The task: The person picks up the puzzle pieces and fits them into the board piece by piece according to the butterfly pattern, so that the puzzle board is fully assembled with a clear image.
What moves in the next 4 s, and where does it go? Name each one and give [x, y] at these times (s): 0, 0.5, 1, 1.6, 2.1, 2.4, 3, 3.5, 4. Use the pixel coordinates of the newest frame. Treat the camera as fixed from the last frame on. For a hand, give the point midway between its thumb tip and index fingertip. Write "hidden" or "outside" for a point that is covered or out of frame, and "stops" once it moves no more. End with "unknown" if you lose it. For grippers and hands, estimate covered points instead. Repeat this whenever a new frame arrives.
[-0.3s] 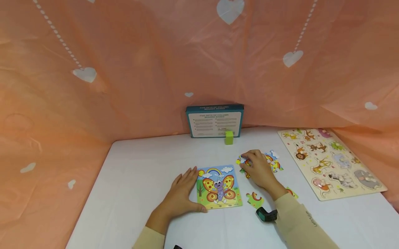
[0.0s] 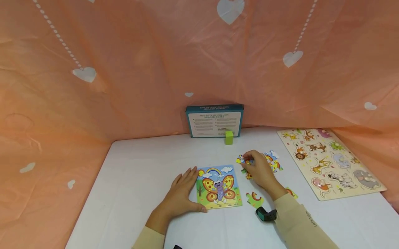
sun corner puzzle piece: [241, 160] [242, 160] [241, 155] [207, 174] [204, 174] stops
right hand: [240, 160] [240, 160] [241, 157] [214, 179] [212, 186] [206, 186] [204, 184] [222, 162] [256, 141]

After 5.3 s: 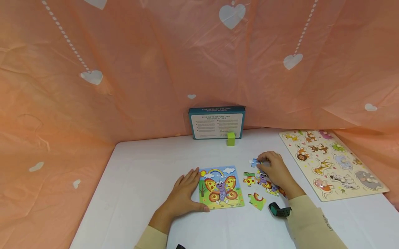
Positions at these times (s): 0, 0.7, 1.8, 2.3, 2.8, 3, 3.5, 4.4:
rainbow puzzle piece: [255, 163] [254, 164] [245, 160] [230, 169] [217, 176] [216, 175] [216, 174] [216, 172]
right hand: [254, 162] [251, 162] [245, 158] [233, 165] [223, 173] [223, 173] [222, 171] [248, 146]

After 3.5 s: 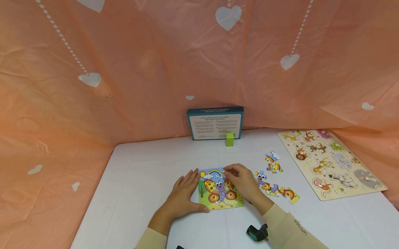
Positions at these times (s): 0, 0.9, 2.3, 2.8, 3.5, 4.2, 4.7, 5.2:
cloud corner puzzle piece: [271, 157] [271, 157] [273, 156] [273, 156] [264, 152] [238, 164] [229, 173] [228, 173]
right hand: [222, 172] [246, 147] [269, 153] [269, 154] [261, 150] [238, 162] [228, 170] [228, 170]

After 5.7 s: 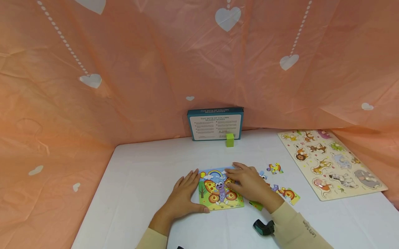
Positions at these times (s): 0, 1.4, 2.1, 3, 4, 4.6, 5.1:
yellow spotted wing puzzle piece: [275, 168] [275, 168] [275, 168] [275, 168] [275, 168] [268, 169] [250, 176]
right hand: [223, 180] [222, 185] [233, 169] [282, 155] [275, 165] [267, 169] [248, 175]

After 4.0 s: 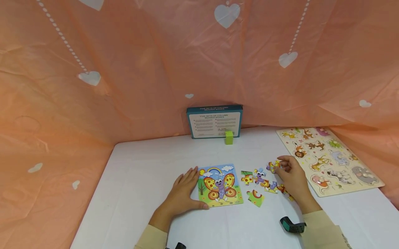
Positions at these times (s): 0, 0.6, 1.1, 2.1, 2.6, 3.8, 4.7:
yellow spotted wing puzzle piece: [274, 165] [267, 166] [249, 174] [233, 181] stops
right hand: [274, 162] [266, 166] [247, 173] [229, 180] [228, 179] [223, 191] [255, 165]

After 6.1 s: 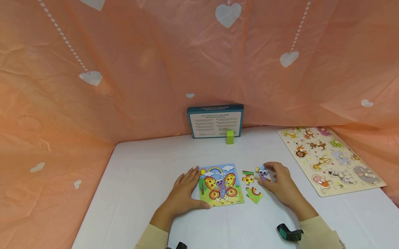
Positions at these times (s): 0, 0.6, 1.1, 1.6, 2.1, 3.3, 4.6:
purple butterfly face puzzle piece: [262, 174] [260, 171] [241, 179] [223, 182] stops
right hand: [260, 173] [258, 169] [240, 177] [224, 180] [221, 178] [215, 192] [256, 167]

